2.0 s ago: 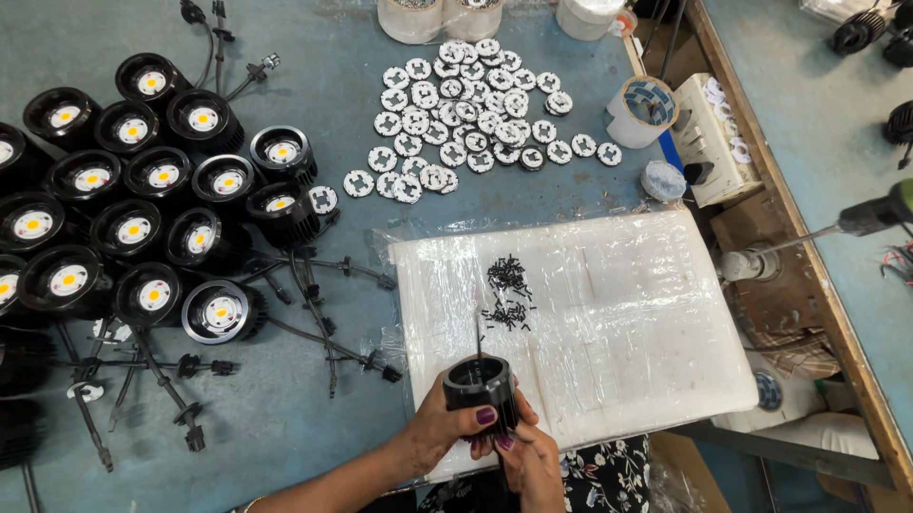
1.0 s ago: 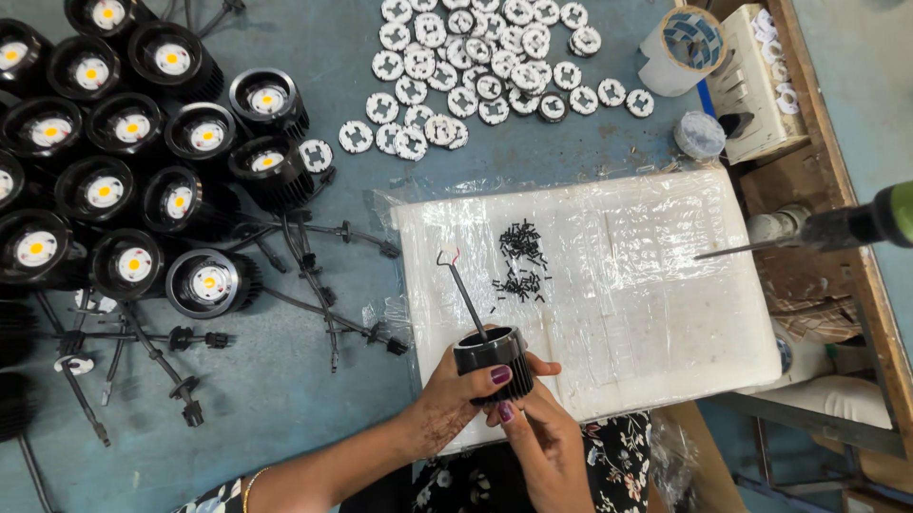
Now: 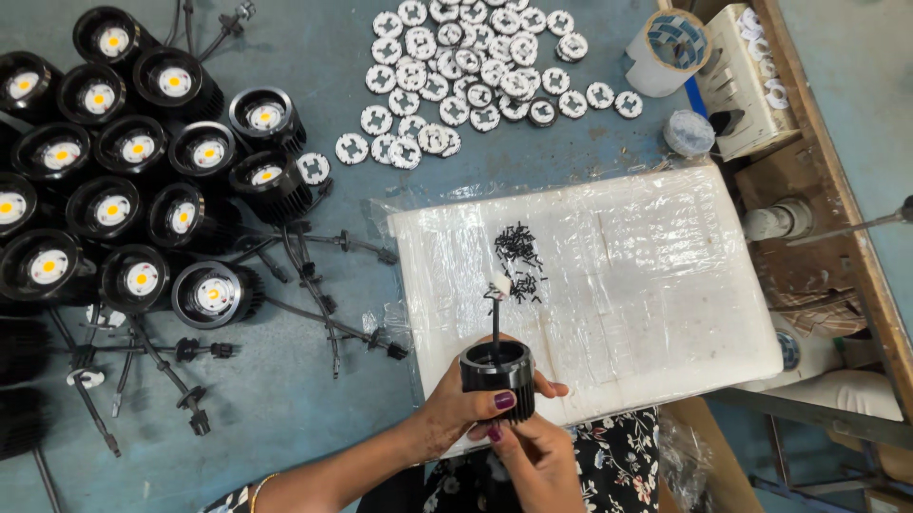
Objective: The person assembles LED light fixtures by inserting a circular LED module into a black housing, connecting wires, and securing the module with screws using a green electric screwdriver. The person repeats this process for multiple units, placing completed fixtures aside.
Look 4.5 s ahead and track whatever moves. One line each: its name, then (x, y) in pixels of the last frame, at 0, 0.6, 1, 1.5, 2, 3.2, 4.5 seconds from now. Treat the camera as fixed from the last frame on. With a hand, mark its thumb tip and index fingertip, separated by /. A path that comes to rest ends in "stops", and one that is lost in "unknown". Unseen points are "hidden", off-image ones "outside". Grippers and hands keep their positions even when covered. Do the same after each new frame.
black finned cylindrical lamp housing: (498, 380) (496, 373) (500, 370) (531, 427) (557, 469) (541, 427) (574, 438)
square LED chip with black cable: (499, 285) (496, 273) (489, 278) (504, 299) (522, 340) (511, 338) (573, 426)
left hand: (505, 393)/(520, 360) (496, 371)/(521, 353) (513, 378)/(526, 345) (525, 430)/(553, 387) (585, 508)/(583, 417) (536, 424)/(568, 388) outside/(612, 438)
right hand: (497, 430)/(483, 432) (501, 430)/(498, 439) (504, 401)/(499, 431) (535, 469)/(545, 482) (540, 471)/(527, 482) (544, 438)/(519, 435) (594, 440)/(579, 404)

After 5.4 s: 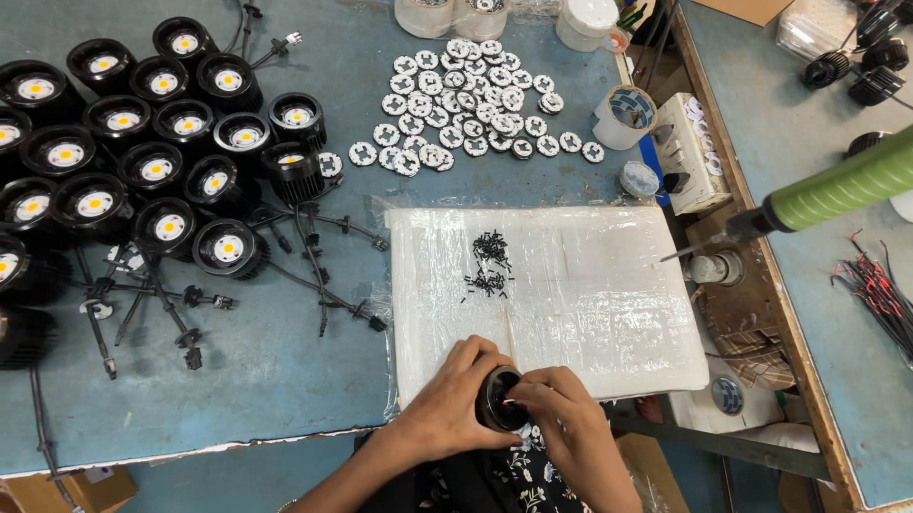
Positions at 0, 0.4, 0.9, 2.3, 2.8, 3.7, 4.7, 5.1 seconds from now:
black finned cylindrical lamp housing: (502, 399) (485, 391) (482, 394) (486, 396) (487, 396) (487, 401) (485, 360) (483, 352)
square LED chip with black cable: (511, 403) (498, 394) (494, 402) (492, 397) (488, 395) (491, 409) (489, 370) (486, 361)
left hand: (518, 446)/(513, 372) (497, 438)/(488, 346) (492, 440)/(487, 356) (480, 407)/(480, 397) (482, 406)/(474, 400) (481, 421)/(476, 402) (475, 376)/(481, 361) (472, 364)/(483, 351)
right hand: (527, 408)/(516, 392) (512, 388)/(500, 378) (500, 408)/(496, 393) (500, 403)/(496, 399) (499, 398)/(499, 397) (504, 427)/(498, 409) (478, 397)/(501, 336) (481, 391)/(504, 325)

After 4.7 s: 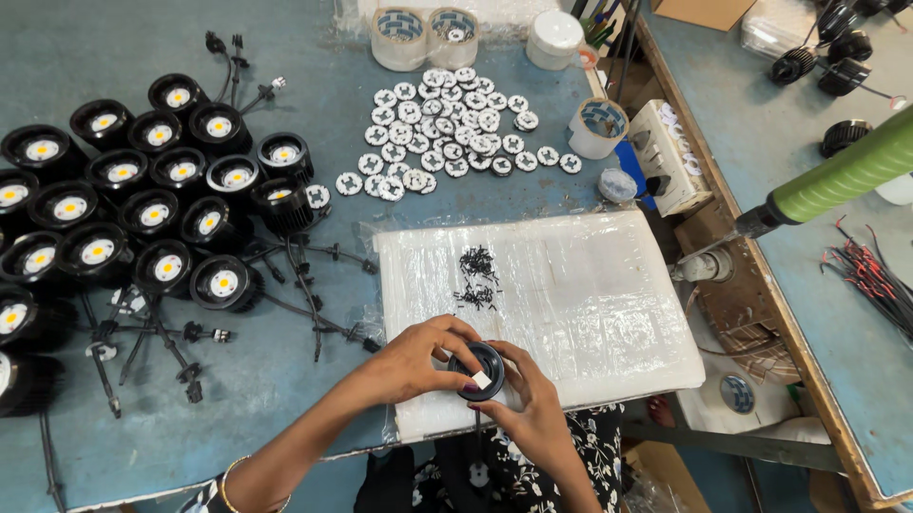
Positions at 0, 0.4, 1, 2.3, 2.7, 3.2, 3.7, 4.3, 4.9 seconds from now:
black finned cylindrical lamp housing: (476, 370) (473, 363) (469, 358) (474, 344) (476, 336) (476, 339) (476, 341) (467, 352) (469, 359)
square LED chip with black cable: (481, 380) (477, 372) (478, 364) hidden hidden hidden hidden (478, 358) (479, 365)
thin paste applicator stick: hidden hidden hidden (605, 171) (614, 171) (608, 180) (596, 173) (537, 262) (498, 374)
left hand: (466, 388)/(473, 372) (464, 376)/(474, 362) (466, 372)/(474, 357) (471, 351)/(476, 347) (478, 341)/(483, 342) (475, 347)/(480, 345) (474, 350)/(478, 347) (463, 364)/(459, 357) (467, 372)/(452, 366)
right hand: (471, 407)/(490, 346) (473, 401)/(492, 335) (588, 229)/(613, 185) (601, 158)/(598, 150) (619, 150)/(619, 148) (613, 169)/(615, 182) (606, 161)/(601, 165) (554, 272)/(543, 269) (510, 401)/(514, 381)

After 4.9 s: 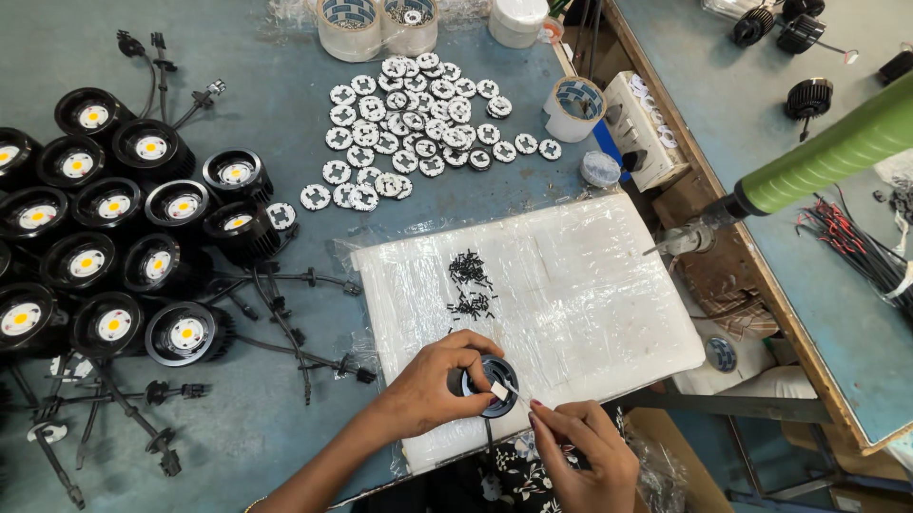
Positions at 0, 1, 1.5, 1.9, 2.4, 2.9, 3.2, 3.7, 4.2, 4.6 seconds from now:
right hand: (536, 423)/(537, 402) (523, 433)/(518, 414) (530, 436)/(521, 411) (539, 426)/(532, 403) (535, 424)/(527, 400) (533, 414)/(527, 393) (535, 410)/(529, 387) (531, 416)/(528, 393) (532, 423)/(527, 401) (527, 425)/(522, 407)

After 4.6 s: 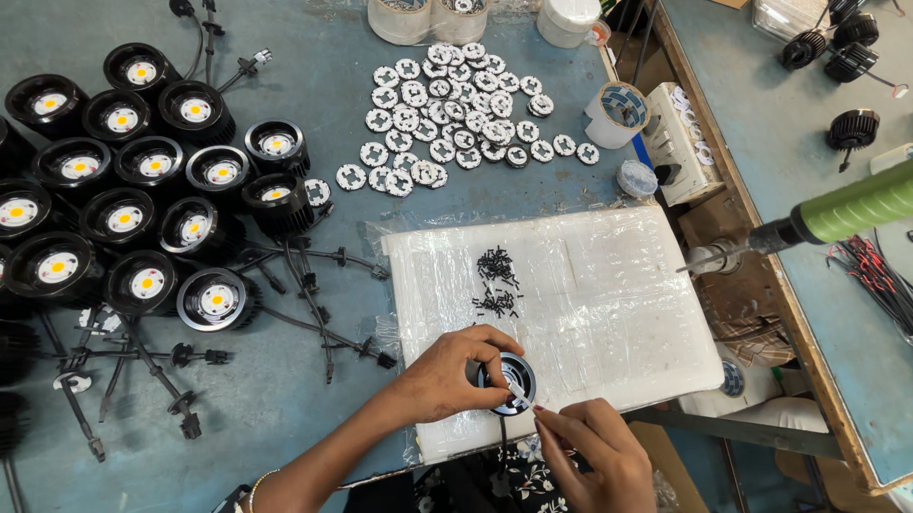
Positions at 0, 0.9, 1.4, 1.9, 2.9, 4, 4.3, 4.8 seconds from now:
thin paste applicator stick: (526, 402) (532, 406) (612, 238) (642, 180) hidden hidden hidden hidden
left hand: (504, 400)/(492, 397) (503, 399)/(488, 397) (501, 400)/(489, 393) (498, 393)/(483, 388) (490, 401)/(475, 396) (496, 400)/(503, 384) (472, 390)/(497, 388) (479, 391)/(500, 376)
right hand: (542, 431)/(538, 411) (552, 436)/(549, 415) (627, 254)/(629, 244) (652, 187)/(652, 184) (519, 403)/(513, 389) (518, 388)/(523, 390) (522, 394)/(521, 393) (520, 389)/(522, 383)

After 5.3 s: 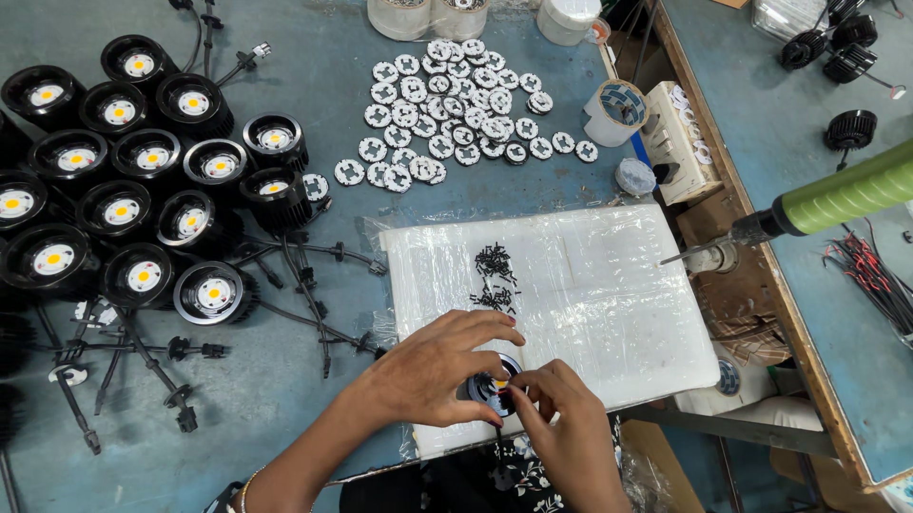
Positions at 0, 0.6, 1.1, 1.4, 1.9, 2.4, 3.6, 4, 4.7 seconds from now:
black finned cylindrical lamp housing: (495, 385) (497, 383) (498, 381) (498, 381) (501, 382) (500, 382) (526, 373) (527, 368) (524, 389)
square LED chip with black cable: (501, 382) (500, 380) (501, 381) (502, 380) (505, 382) (505, 382) (526, 361) (527, 368) (529, 384)
left hand: (497, 431)/(496, 381) (493, 433)/(495, 374) (491, 428)/(499, 377) (495, 425)/(494, 380) (499, 431)/(498, 379) (499, 423)/(497, 377) (524, 393)/(516, 367) (505, 364)/(494, 358) (518, 427)/(514, 386)
right hand: (513, 393)/(514, 387) (512, 398)/(511, 376) (512, 395)/(509, 372) (516, 408)/(511, 387) (516, 419)/(512, 394) (518, 421)/(509, 389) (533, 416)/(529, 422) (543, 403)/(528, 404) (541, 432)/(530, 416)

